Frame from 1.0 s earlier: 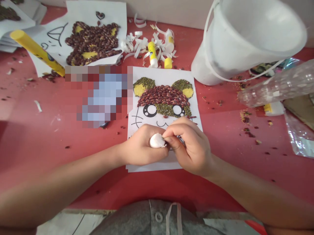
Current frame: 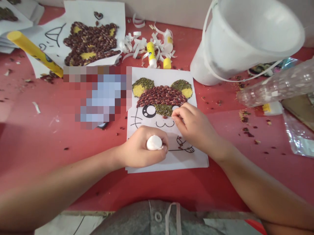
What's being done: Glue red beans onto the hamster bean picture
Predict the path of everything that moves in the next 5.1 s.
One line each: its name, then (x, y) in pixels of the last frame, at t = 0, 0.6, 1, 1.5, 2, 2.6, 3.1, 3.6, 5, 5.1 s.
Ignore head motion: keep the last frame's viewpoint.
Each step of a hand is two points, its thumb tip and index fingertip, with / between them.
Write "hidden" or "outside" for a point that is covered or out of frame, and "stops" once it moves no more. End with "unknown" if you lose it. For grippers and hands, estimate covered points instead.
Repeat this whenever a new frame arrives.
uncapped yellow glue stick: (154, 143) (154, 143) (154, 142) (154, 142) (145, 141) (145, 151) (143, 147) (146, 153) (146, 147) (148, 143)
left hand: (165, 150)/(163, 156) (164, 150)/(164, 155) (164, 150)/(164, 155) (164, 150)/(164, 155) (162, 140)/(160, 143) (153, 134)/(161, 134) (149, 128)/(170, 119) (153, 133)/(171, 124) (163, 134)/(163, 138) (170, 131)/(165, 139)
right hand: (175, 116)/(174, 121) (171, 115)/(168, 117) (171, 114)/(169, 114) (171, 115)/(168, 114) (194, 108)/(185, 109) (190, 123)/(182, 125) (180, 130)/(174, 131) (173, 133)/(168, 134) (191, 117)/(189, 121) (190, 119)/(188, 124)

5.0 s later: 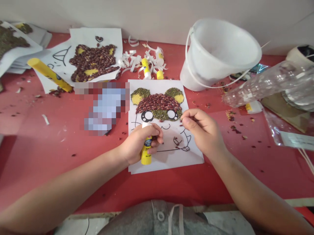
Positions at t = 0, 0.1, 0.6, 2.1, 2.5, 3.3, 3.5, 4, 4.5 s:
uncapped yellow glue stick: (147, 146) (148, 143) (159, 142) stops
small single bean: (181, 120) (179, 121) (163, 136) (166, 140) (167, 140) (170, 140) (182, 121) (179, 119) (180, 119)
left hand: (160, 134)/(161, 137) (166, 132)/(162, 138) (171, 145)/(165, 151) (170, 144)/(163, 150) stops
right hand: (183, 119)/(181, 123) (182, 120)/(180, 125) (167, 135)/(165, 140) (168, 137)/(167, 141) (170, 139)/(168, 141) (172, 137)/(170, 142) (184, 121)/(182, 123) stops

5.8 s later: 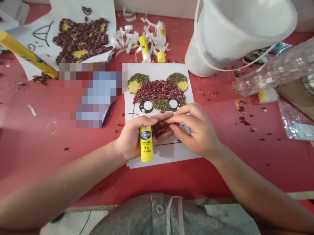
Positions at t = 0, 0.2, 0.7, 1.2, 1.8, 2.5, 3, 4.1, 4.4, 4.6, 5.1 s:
uncapped yellow glue stick: (146, 140) (147, 140) (147, 140) (149, 139) (160, 140) (160, 143) (161, 143) (158, 139) (156, 138) stops
small single bean: hidden hidden (171, 123) (173, 122) (166, 133) (166, 139) (168, 140) (195, 101) (191, 107) stops
left hand: (155, 121)/(171, 116) (155, 123)/(172, 116) (157, 124)/(177, 113) (165, 125)/(172, 120) (181, 150)/(168, 151) (177, 153)/(167, 153) (175, 153)/(167, 153) (174, 148)/(162, 151) (172, 146)/(159, 149) stops
right hand: (173, 123)/(168, 124) (172, 124)/(169, 127) (175, 121)/(172, 125) (174, 124)/(176, 124) (171, 130)/(166, 134) (172, 137)/(168, 142) (174, 138)/(170, 145) (198, 103)/(195, 106) (197, 107)/(189, 109) stops

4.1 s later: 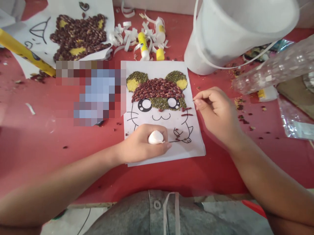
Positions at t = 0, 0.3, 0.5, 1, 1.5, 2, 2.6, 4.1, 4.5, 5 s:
uncapped yellow glue stick: (156, 138) (154, 137) (153, 136) (154, 136) (154, 135) (139, 134) (134, 136) (151, 135) stops
small single bean: (194, 100) (190, 106) (187, 107) (188, 107) (188, 107) hidden hidden hidden hidden hidden
left hand: (171, 146)/(159, 149) (170, 144)/(157, 148) (170, 144)/(157, 147) (171, 144)/(156, 147) (171, 145)/(158, 147) (147, 112)/(166, 108) (140, 112)/(163, 110) (159, 141)/(158, 144) (161, 143)/(160, 144) (162, 144)/(157, 146)
right hand: (197, 101)/(194, 104) (195, 106)/(187, 107) (194, 109)/(186, 109) (194, 108)/(188, 109) (194, 106)/(188, 108) (184, 109)/(183, 120) (161, 118)/(160, 124) (159, 125)/(158, 131) (162, 129)/(160, 136) (161, 131)/(161, 140)

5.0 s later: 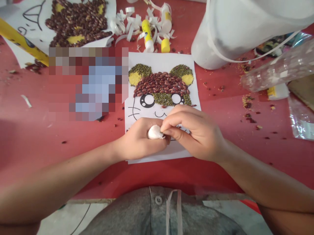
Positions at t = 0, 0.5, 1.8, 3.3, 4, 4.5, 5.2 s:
uncapped yellow glue stick: (155, 133) (155, 129) (153, 128) (153, 127) (152, 128) (152, 127) (146, 127)
small single bean: (161, 132) (188, 111) (188, 103) (192, 103) hidden hidden hidden
left hand: (166, 142)/(161, 144) (166, 141)/(165, 141) (164, 140)/(164, 140) (164, 138)/(164, 139) (165, 137)/(162, 139) (164, 139)/(163, 140) (167, 131)/(160, 135)
right hand: (166, 128)/(166, 138) (188, 107)/(186, 111) (198, 105)/(186, 105) (199, 105)/(190, 105) (195, 105)/(196, 105) (191, 82)/(181, 67) (133, 77)/(128, 74)

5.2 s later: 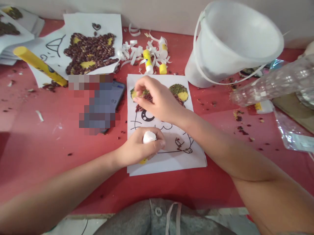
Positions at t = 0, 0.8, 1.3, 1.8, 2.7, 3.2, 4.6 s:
uncapped yellow glue stick: (149, 140) (140, 144) (138, 146) (141, 144) (144, 147) (145, 146) (156, 145)
small single bean: hidden hidden hidden hidden hidden (161, 127) (159, 138)
left hand: (167, 144)/(161, 148) (147, 125)/(169, 118) (143, 126)/(171, 120) (142, 123)/(168, 116) (147, 125)/(168, 117) (152, 127)/(164, 122) (168, 153)/(162, 155)
right hand: (137, 98)/(134, 95) (193, 116)/(191, 131) (176, 124)/(176, 137) (156, 141)/(156, 146) (156, 139)/(155, 143) (165, 125)/(163, 132) (164, 135)/(164, 142)

